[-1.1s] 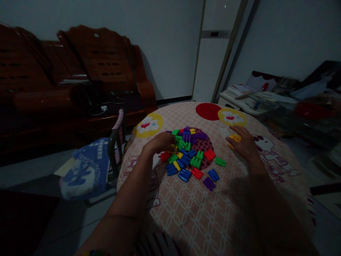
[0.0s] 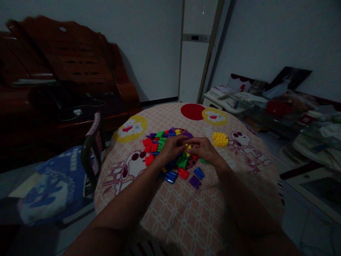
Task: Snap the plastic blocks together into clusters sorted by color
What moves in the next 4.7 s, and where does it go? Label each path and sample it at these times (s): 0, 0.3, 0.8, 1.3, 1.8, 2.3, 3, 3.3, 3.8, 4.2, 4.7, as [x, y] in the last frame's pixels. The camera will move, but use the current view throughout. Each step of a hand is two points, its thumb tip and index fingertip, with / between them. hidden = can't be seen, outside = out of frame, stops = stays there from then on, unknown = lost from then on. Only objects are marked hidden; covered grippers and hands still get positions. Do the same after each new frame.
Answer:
yellow plastic block: [188, 149] [188, 147] [189, 146] [190, 140] [210, 130] [213, 134] hidden hidden hidden hidden hidden
yellow plastic block: [163, 158] [163, 158] [163, 158] [163, 158] [163, 158] [163, 158] [163, 158] [163, 158] [176, 149] [186, 142] [188, 143]
left hand: [186, 147]/[189, 140] [186, 149]/[187, 145] [192, 151]/[193, 141] [190, 145]/[191, 139] [209, 133]/[209, 130] [210, 139]/[213, 132] [196, 130]/[200, 120] [161, 122]/[162, 119] [165, 158]/[170, 156] [185, 144]/[184, 140] [189, 146]/[184, 140]
right hand: [187, 151]/[184, 145] [189, 149]/[186, 144] [192, 147]/[190, 145] [238, 132]/[237, 133] [233, 135]/[233, 137] [227, 135]/[225, 137] [233, 135]/[229, 137] [223, 131]/[222, 131] [197, 139]/[196, 141] [189, 143]/[186, 143] [189, 140]/[190, 141]

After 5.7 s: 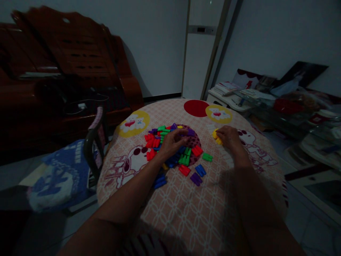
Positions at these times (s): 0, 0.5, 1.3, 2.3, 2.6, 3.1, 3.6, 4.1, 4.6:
yellow plastic block: [165, 167] [165, 167] hidden [189, 150] [189, 151] [197, 143] [218, 133] hidden hidden
left hand: [188, 140]/[188, 133] [184, 139]/[185, 131] [166, 169]/[174, 158] [189, 145]/[190, 136] [191, 146]/[190, 139] [189, 143]/[189, 137] stops
right hand: [217, 134]/[214, 135] [226, 128]/[224, 128] [220, 126]/[219, 126] [199, 139]/[198, 138] [191, 146]/[191, 147] [201, 141]/[200, 141] [222, 137]/[219, 137] [219, 139]/[217, 141] [222, 142]/[223, 124]

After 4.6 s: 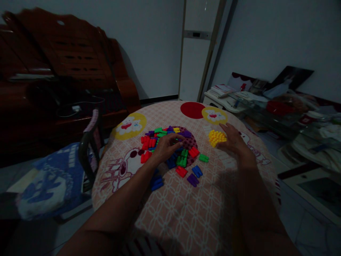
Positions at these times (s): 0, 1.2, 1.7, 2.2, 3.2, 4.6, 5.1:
yellow plastic block: [177, 130] [177, 130] [178, 129] [192, 136] [227, 144] stops
left hand: [183, 144]/[184, 140] [163, 133]/[166, 132] [177, 132]/[178, 127] [193, 142]/[190, 135] [188, 145]/[192, 138] [158, 130]/[157, 126] [160, 132]/[161, 131]
right hand: [217, 143]/[219, 126] [219, 132]/[222, 123] [236, 128]/[239, 124] [200, 134]/[202, 138] [228, 148]/[226, 146] [222, 136]/[221, 133] [192, 145]/[189, 136]

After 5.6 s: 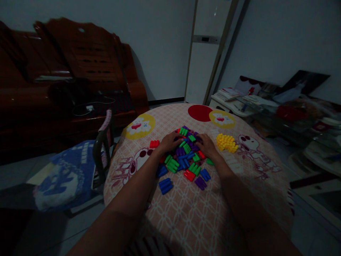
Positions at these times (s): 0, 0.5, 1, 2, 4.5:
right hand: [196, 143]/[193, 136] [196, 144]/[193, 138] [195, 146]/[192, 140] [246, 143]/[246, 142] [254, 139]/[252, 138]

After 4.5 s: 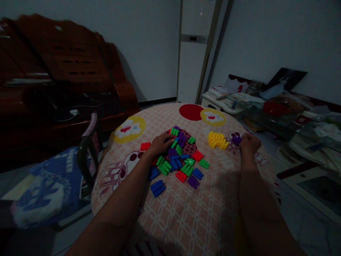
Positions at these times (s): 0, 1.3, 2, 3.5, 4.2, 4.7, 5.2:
purple plastic block: hidden hidden [186, 148] [241, 139] stops
left hand: [173, 140]/[175, 138] [170, 141]/[174, 138] [176, 145]/[183, 142] [176, 143]/[182, 142] stops
right hand: [243, 135]/[241, 134] [185, 150]/[182, 145] [187, 152]/[185, 147] [242, 143]/[241, 141] [188, 146]/[183, 143] [187, 150]/[185, 147] unknown

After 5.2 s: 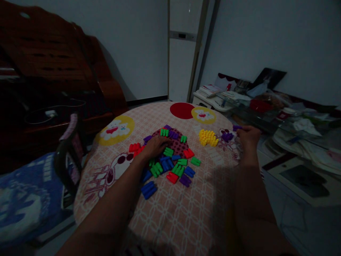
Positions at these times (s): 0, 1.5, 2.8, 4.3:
left hand: [167, 145]/[171, 143] [167, 137]/[172, 133] [167, 131]/[167, 130] [170, 135]/[172, 132]

